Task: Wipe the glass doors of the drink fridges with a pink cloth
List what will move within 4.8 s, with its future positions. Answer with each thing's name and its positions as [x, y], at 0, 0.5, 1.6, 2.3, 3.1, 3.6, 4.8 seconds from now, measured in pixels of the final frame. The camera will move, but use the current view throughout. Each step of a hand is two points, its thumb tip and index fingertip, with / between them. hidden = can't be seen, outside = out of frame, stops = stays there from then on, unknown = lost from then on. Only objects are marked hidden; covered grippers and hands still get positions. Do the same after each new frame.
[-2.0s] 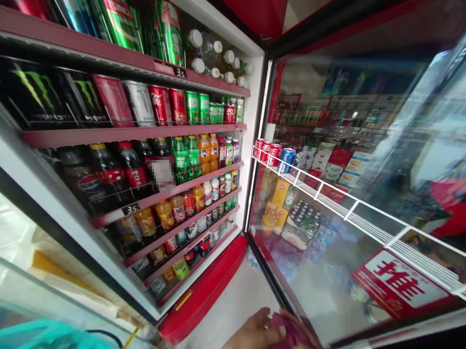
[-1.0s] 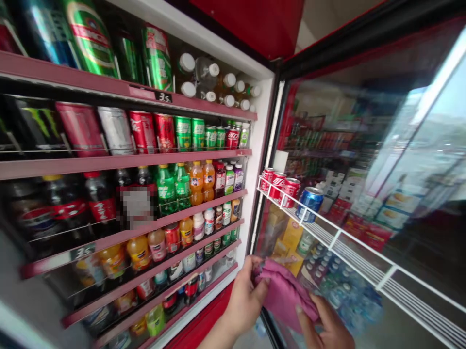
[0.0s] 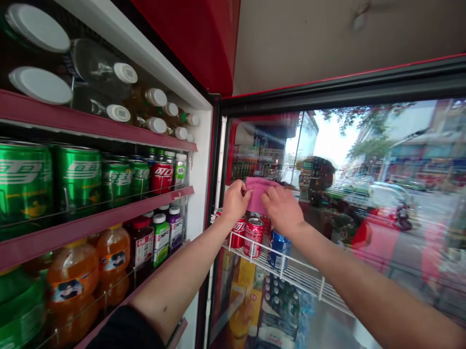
pink cloth: [261, 194] [258, 191] [256, 192] [241, 158] [236, 168] [288, 165] [311, 178]
left hand: [252, 189]/[246, 182] [250, 203]/[253, 194] [234, 206]/[241, 191] [220, 195]/[220, 176] [219, 191]/[218, 171] [225, 193]/[223, 173] [250, 206]/[247, 183]
right hand: [267, 200]/[266, 201] [260, 207]/[248, 195] [252, 205]/[241, 195] [229, 175]/[221, 160] [222, 180]/[216, 165] [264, 177]/[270, 154] [295, 190]/[291, 171]

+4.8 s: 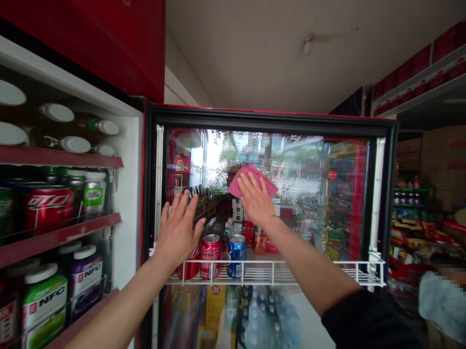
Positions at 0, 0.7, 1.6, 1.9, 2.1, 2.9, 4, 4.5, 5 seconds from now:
pink cloth: [252, 184] [227, 190] [262, 164] [244, 171] [230, 172] [343, 170] [299, 196] [337, 196] [248, 199]
left hand: [201, 217]/[197, 195] [184, 219]/[180, 195] [203, 201]/[195, 179] [215, 197]/[208, 174] [226, 195]/[217, 174] [264, 193]/[258, 171] [278, 203]/[273, 182] [248, 213]/[245, 191] [210, 236]/[205, 210]
right hand: [241, 196]/[237, 179] [224, 204]/[209, 189] [252, 171]/[249, 153] [230, 181]/[228, 161] [215, 189]/[211, 169] [325, 167]/[338, 154] [290, 208]/[288, 190] [323, 209]/[321, 191] [239, 218]/[225, 204]

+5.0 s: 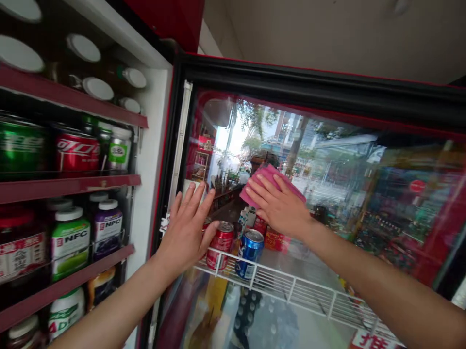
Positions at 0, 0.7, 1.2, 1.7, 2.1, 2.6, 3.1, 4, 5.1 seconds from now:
pink cloth: [272, 191] [235, 189] [320, 211] [325, 208] [371, 215] [342, 185] [387, 175] [377, 159] [292, 153]
left hand: [215, 221]/[215, 190] [211, 205]/[204, 181] [240, 210]/[236, 184] [266, 217]/[267, 188] unknown
right hand: [255, 210]/[242, 189] [226, 208]/[211, 194] [304, 227]/[299, 210] [306, 224]/[307, 200] [346, 224]/[359, 204] [319, 193]/[336, 171] [360, 179]/[380, 158] [350, 158]/[379, 139] [269, 154]/[287, 131]

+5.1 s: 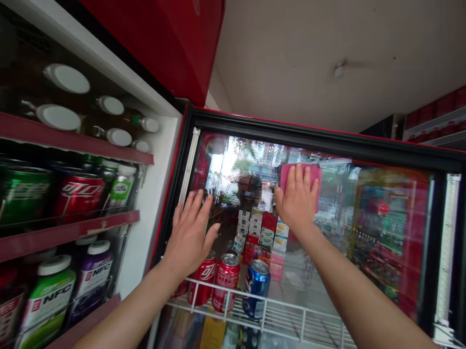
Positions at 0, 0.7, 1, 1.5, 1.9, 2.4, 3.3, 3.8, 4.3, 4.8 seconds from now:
pink cloth: [299, 186] [234, 170] [215, 166] [226, 207] [239, 209] [216, 214] [238, 211] [287, 222] [289, 224] [362, 234]
left hand: [214, 224]/[212, 196] [190, 219]/[189, 191] [181, 218]/[180, 191] [191, 223]/[189, 195] [189, 226]/[188, 196] [195, 226]/[192, 198] [226, 233]/[221, 202] [230, 232]/[227, 201] [244, 231]/[240, 201] [261, 234]/[257, 203]
right hand: [277, 187]/[292, 166] [214, 175]/[218, 156] [194, 174]/[194, 154] [213, 224]/[203, 204] [222, 223]/[215, 205] [201, 235]/[191, 221] [224, 229]/[213, 213] [274, 243]/[262, 224] [274, 243]/[266, 220] [336, 229]/[353, 214]

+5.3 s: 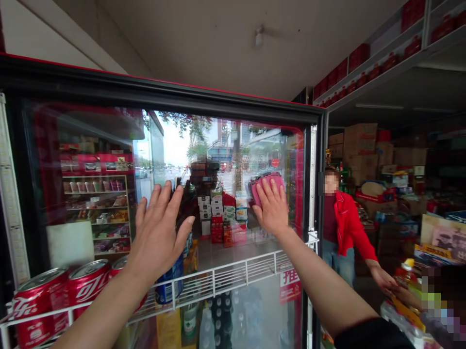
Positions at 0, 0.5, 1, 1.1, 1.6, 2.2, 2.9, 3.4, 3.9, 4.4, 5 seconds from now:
pink cloth: [268, 192] [272, 177] [276, 171] [293, 165] [257, 171] [256, 153] [151, 153] [75, 178] [130, 208] [128, 219] [109, 223]
left hand: [189, 217]/[181, 187] [224, 218]/[222, 190] [238, 210]/[237, 186] [237, 207]/[235, 183] [233, 198]/[230, 173] [155, 208]/[146, 179] [76, 226]/[58, 194] [40, 256]/[5, 226] [9, 297]/outside [61, 285]/[28, 255] [84, 290]/[55, 257]
right hand: [254, 204]/[255, 184] [256, 182]/[267, 165] [265, 186]/[263, 167] [277, 174]/[280, 155] [250, 188]/[238, 172] [238, 158]/[251, 138] [126, 161]/[131, 131] [47, 205]/[26, 179] [123, 239]/[86, 232] [120, 247]/[89, 245] [91, 252]/[70, 247]

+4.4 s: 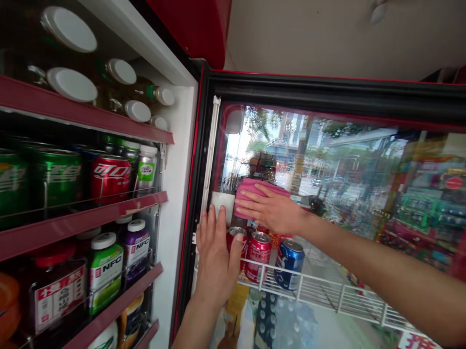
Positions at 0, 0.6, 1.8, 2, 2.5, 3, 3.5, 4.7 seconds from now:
pink cloth: [261, 200] [247, 198] [331, 220] [321, 218] [393, 230] [449, 225] outside [362, 187]
left hand: [235, 236]/[223, 207] [249, 246]/[238, 215] unknown
right hand: [254, 220]/[237, 211] [240, 217]/[224, 208] [322, 241]/[306, 222] [315, 242]/[297, 225] [371, 250]/[366, 227] [413, 237]/[421, 213] [439, 177]/[465, 153] [337, 204]/[338, 176]

